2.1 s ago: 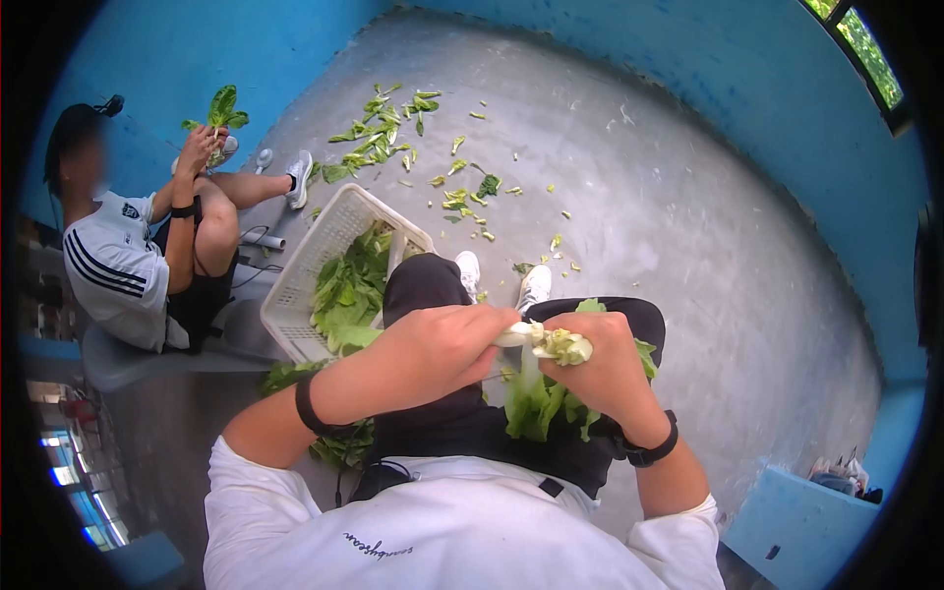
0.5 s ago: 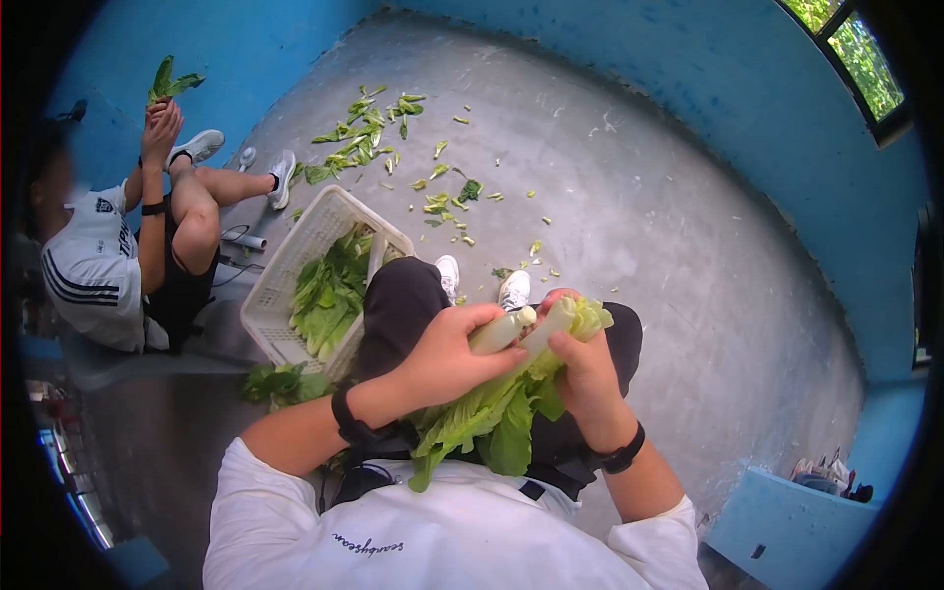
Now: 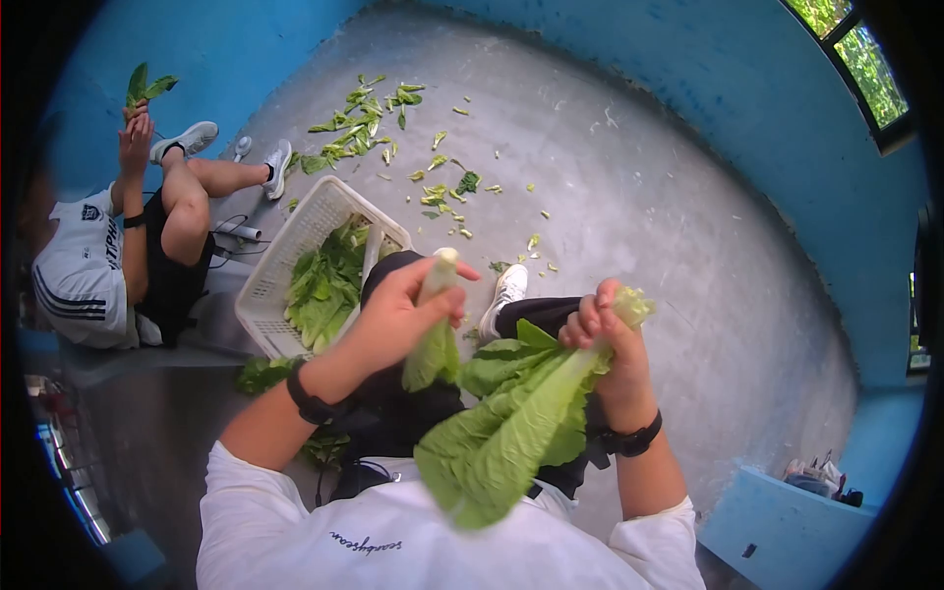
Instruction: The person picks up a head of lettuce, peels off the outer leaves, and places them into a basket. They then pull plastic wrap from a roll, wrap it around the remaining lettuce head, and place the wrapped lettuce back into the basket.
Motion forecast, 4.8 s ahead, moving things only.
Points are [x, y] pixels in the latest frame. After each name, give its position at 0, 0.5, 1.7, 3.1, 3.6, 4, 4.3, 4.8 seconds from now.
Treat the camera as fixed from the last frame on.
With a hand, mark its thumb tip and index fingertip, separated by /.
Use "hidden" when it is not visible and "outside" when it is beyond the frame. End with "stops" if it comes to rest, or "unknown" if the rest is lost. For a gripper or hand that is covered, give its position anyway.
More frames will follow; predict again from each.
bunch of green lettuce: [534, 401] [554, 383] [492, 393] [504, 412] [501, 408] [521, 412] [533, 418] [535, 400]
small pale lettuce stalk: [434, 322] [379, 328] [440, 334] [464, 354] [464, 353] [461, 356] [465, 355] [494, 365]
left hand: [465, 293]/[473, 281] [394, 290]/[403, 264] [455, 343]/[461, 312] [480, 369]/[483, 341] [475, 369]/[474, 343] [438, 358]/[446, 341] [428, 352]/[439, 336] [485, 386]/[505, 362]
right hand: [605, 313]/[604, 306] [635, 307]/[625, 296] [477, 344]/[497, 327] [513, 354]/[523, 333] [486, 365]/[495, 352] [497, 384]/[498, 360] [505, 387]/[506, 368] [535, 352]/[544, 334]

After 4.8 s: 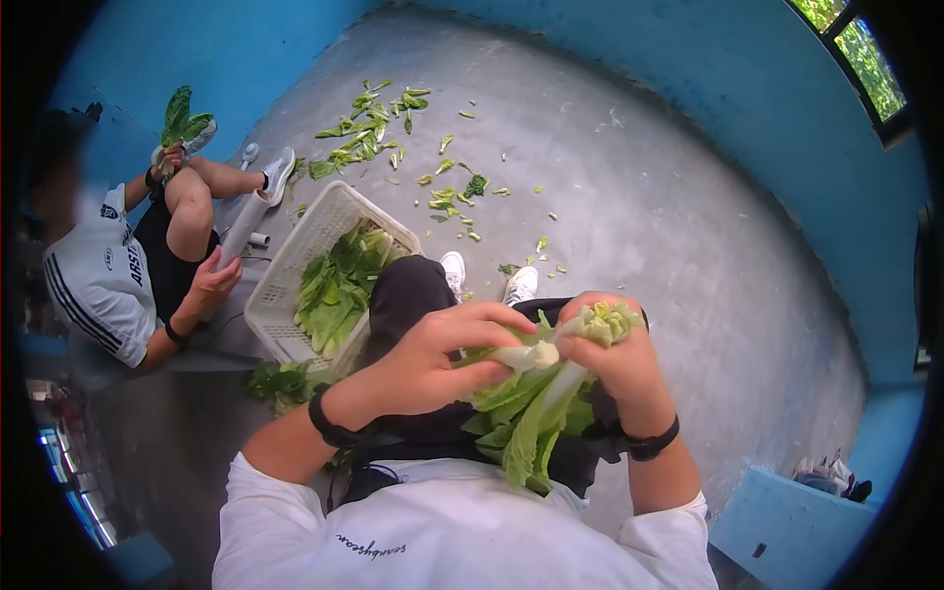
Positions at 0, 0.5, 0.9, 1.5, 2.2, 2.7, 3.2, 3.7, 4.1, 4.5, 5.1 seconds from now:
bunch of green lettuce: [553, 391] [540, 395] [540, 402] [527, 407] [537, 412] [533, 392] [536, 389] [531, 399] [523, 392] [526, 387] [522, 393]
small pale lettuce stalk: [513, 357] [526, 375] [492, 345] [505, 342] [494, 352] [471, 312] [508, 344] [505, 349] [509, 341] [509, 341] [517, 341]
left hand: [505, 378]/[524, 355] [522, 389]/[532, 372] [495, 345]/[517, 343] [518, 362]/[503, 337] [457, 346]/[468, 336] [485, 344]/[480, 322] [527, 364]/[523, 353] [521, 377]/[523, 356] [527, 365]/[522, 347] [523, 365]/[519, 356] [543, 403]/[542, 325]
right hand: [552, 344]/[560, 328] [550, 326]/[556, 312] [558, 340]/[566, 309] [521, 346]/[536, 335] [522, 375]/[524, 359] [542, 352]/[547, 334] [545, 331]/[553, 314] [537, 355]/[540, 332] [547, 332]/[555, 312] [554, 325]/[561, 305] [527, 351]/[536, 323]

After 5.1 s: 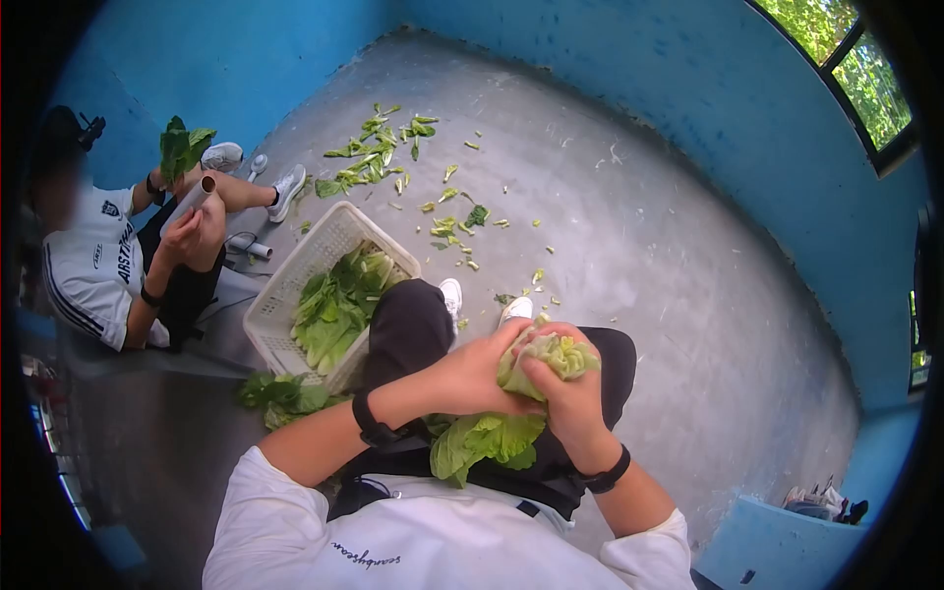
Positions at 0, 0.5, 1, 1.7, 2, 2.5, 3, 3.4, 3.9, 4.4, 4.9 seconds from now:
bunch of green lettuce: [516, 401] [519, 394] [523, 416] [519, 416] [521, 408] [516, 395] [518, 402] [517, 397] [541, 379] [540, 381] [522, 391]
small pale lettuce stalk: [513, 354] [526, 339] [507, 350] [496, 338] [507, 337] [505, 347] [493, 354] [498, 354] [491, 366] [488, 363] [503, 355]
left hand: [536, 411]/[537, 340] [524, 388]/[515, 341] [521, 401]/[507, 340] [498, 354]/[511, 330] [495, 354]/[500, 328] [491, 355]/[498, 341] [480, 364]/[495, 345] [502, 364]/[503, 354] [482, 374]/[479, 371] [475, 368]/[474, 366] [478, 369]/[485, 358]
right hand: [523, 361]/[532, 336] [497, 381]/[538, 342] [530, 378]/[542, 368] [516, 368]/[533, 361] [514, 362]/[532, 357] [510, 360]/[529, 345] [507, 372]/[524, 354] [511, 368]/[529, 350] [525, 381]/[531, 355] [521, 384]/[528, 357] [516, 371]/[533, 352]

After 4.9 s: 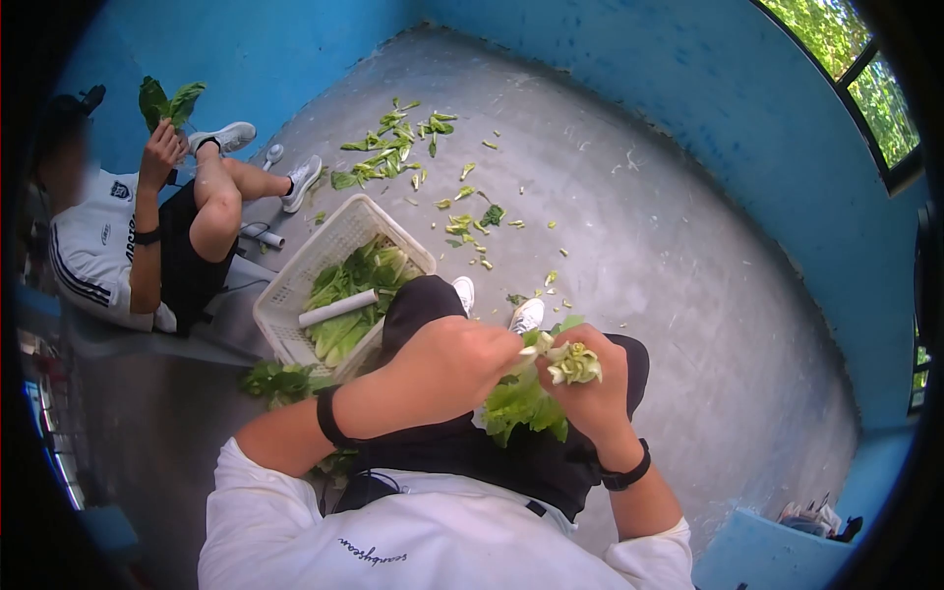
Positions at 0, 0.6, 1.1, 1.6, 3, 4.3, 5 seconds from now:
bunch of green lettuce: [543, 386] [547, 387] [574, 375] [576, 390] [568, 399] [537, 402] [561, 387]
small pale lettuce stalk: [527, 350] [531, 344] [500, 342] [536, 377] [521, 369] [530, 356] [493, 226]
left hand: [501, 363]/[508, 352] [507, 365]/[509, 357] [505, 349]/[506, 342] [542, 381]/[557, 365] [542, 378]/[559, 355] [529, 362]/[534, 348] [488, 239]/[492, 202]
right hand: [537, 366]/[556, 349] [543, 370]/[557, 348] [576, 337]/[593, 332] [578, 340]/[595, 334] [561, 372]/[586, 361] [539, 385]/[543, 365] [559, 374]/[573, 357]

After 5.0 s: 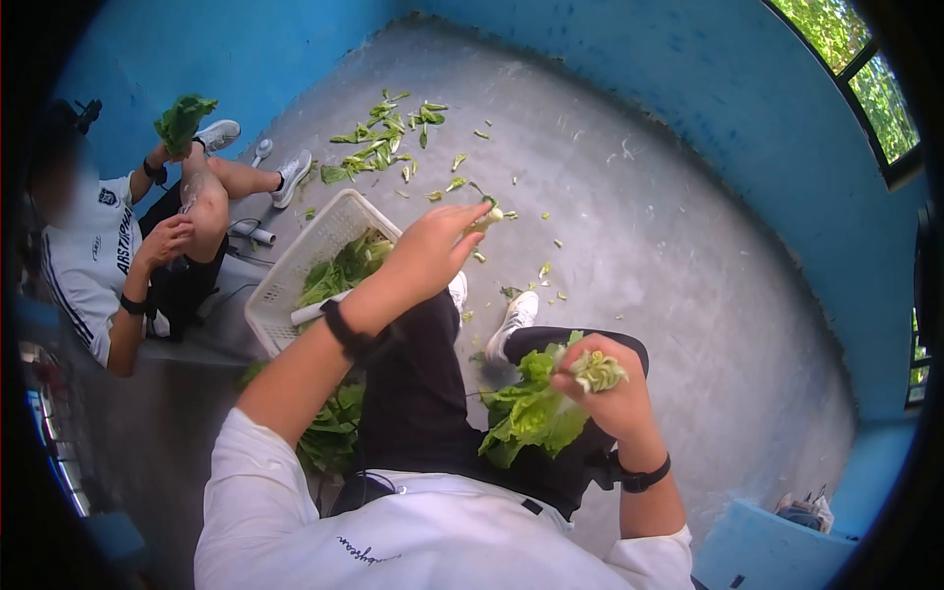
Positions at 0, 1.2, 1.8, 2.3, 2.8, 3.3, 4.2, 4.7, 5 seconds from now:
bunch of green lettuce: [552, 398] [541, 459] [531, 450] [547, 423] [556, 360] [571, 300] [547, 269] [536, 276] [554, 335]
small pale lettuce stalk: [485, 218] [525, 234] stops
roll of plastic wrap: [313, 311] [313, 311] [313, 311] [313, 311] [313, 311] [313, 311] [332, 313] [329, 273] [315, 277]
left hand: [475, 241]/[479, 201] [570, 461]/[588, 429] [554, 463]/[580, 428] [535, 439]/[555, 395] [459, 341]/[478, 313] [329, 304]/[330, 295] [356, 302]/[355, 292] [335, 272]/[324, 262] [309, 230]/[315, 230]
right hand: [549, 385]/[564, 368] [555, 423]/[575, 398] [539, 452]/[532, 413] [569, 403]/[585, 386] [659, 292]/[665, 286] [656, 230]/[669, 226] [596, 183]/[606, 178] [589, 218]/[604, 209] [621, 291]/[632, 281]

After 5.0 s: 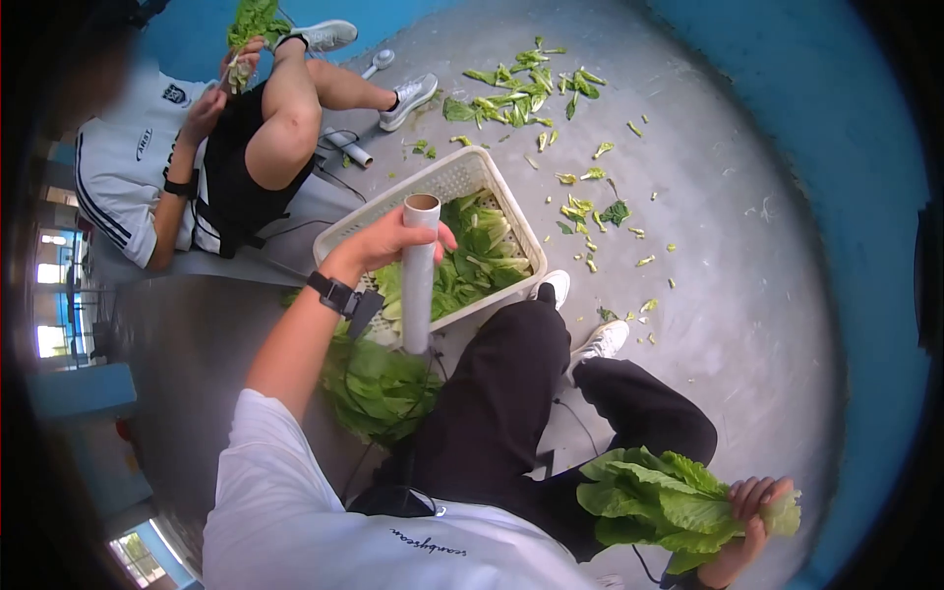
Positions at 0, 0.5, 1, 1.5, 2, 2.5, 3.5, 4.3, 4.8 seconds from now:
bunch of green lettuce: [681, 507] [617, 560] [585, 561] [590, 550] [590, 545] [592, 544] [589, 573] [630, 559] [615, 587]
roll of plastic wrap: [419, 273] [519, 477] [533, 519] [550, 525] [547, 527] [541, 530] [532, 542] [518, 494] [542, 525]
left hand: [435, 232]/[439, 221] [573, 455]/[604, 416] [583, 540]/[606, 463] [604, 544]/[618, 488] [598, 545]/[617, 488] [587, 552]/[607, 497] [573, 536]/[625, 479] [545, 521]/[563, 468] [539, 562]/[586, 526]
right hand: [759, 512]/[768, 492] [625, 545]/[649, 532] [593, 537]/[613, 528] [589, 531]/[612, 515] [587, 527]/[614, 510] [603, 523]/[626, 509] [585, 560]/[608, 548] [651, 546]/[673, 537] [611, 573]/[636, 568]

